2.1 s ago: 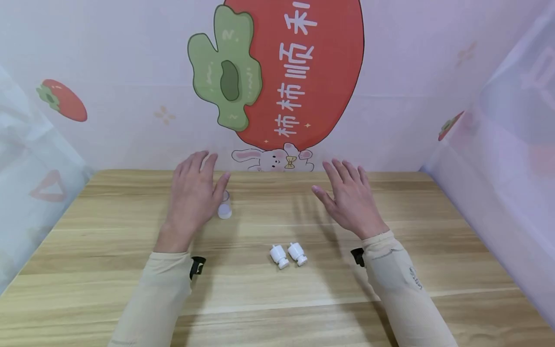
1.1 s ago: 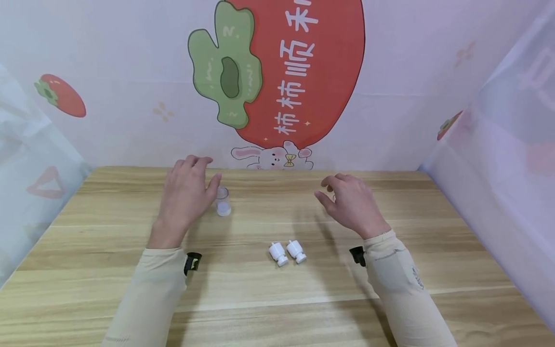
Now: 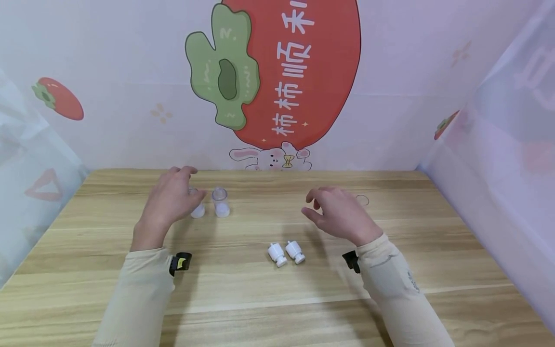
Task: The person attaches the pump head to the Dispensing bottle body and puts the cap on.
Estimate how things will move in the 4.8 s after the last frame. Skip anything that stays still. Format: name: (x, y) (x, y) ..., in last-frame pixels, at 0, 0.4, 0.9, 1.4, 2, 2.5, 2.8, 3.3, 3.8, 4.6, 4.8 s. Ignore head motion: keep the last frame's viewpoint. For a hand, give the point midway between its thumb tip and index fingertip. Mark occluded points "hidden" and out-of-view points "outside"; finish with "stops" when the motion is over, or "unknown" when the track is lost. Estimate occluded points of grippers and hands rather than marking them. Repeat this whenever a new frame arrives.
clear dispensing bottle body: (196, 204) (196, 204) (196, 204) (195, 203) (192, 189) (194, 178) (195, 177) (198, 173) (203, 174) (221, 178) (224, 181)
left hand: (194, 181) (192, 188) (191, 200) (190, 200) (187, 186) (187, 175) (189, 173) (195, 169) (206, 170) (221, 178) (225, 180)
right hand: (302, 210) (300, 214) (297, 224) (295, 229) (294, 231) (294, 231) (293, 232) (293, 238) (293, 239) stops

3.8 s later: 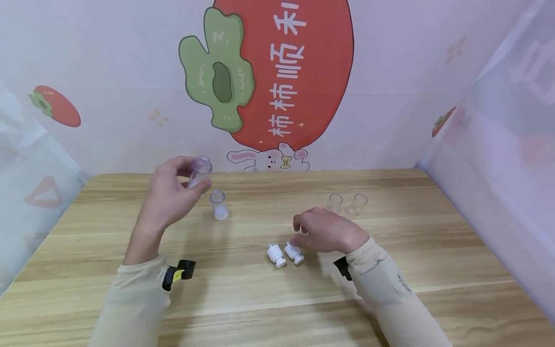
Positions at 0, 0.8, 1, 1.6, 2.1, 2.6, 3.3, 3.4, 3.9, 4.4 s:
clear dispensing bottle body: (198, 176) (216, 180) (219, 182) (226, 187) (229, 189) (232, 192) (239, 197) (240, 197) (245, 204) (251, 211)
white pump head: (294, 254) (294, 254) (294, 254) (294, 254) (293, 251) (294, 247) (295, 227) (295, 223) (293, 213) (293, 209)
left hand: (201, 173) (217, 180) (221, 182) (226, 187) (230, 190) (233, 193) (238, 199) (239, 201) (244, 207) (251, 214)
right hand: (290, 240) (290, 242) (289, 243) (289, 256) (289, 257) (289, 250) (288, 231) (288, 228) (284, 217) (284, 215)

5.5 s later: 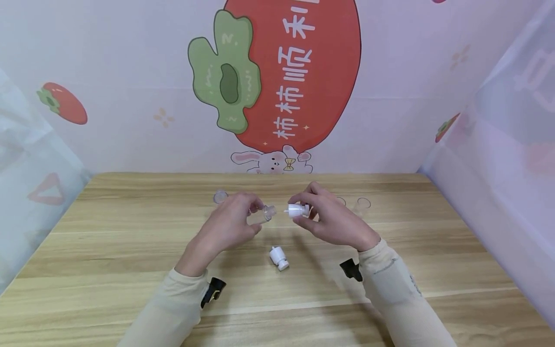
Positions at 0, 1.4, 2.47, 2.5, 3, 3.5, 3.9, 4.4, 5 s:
left hand: (257, 220) (260, 218) (265, 220) stops

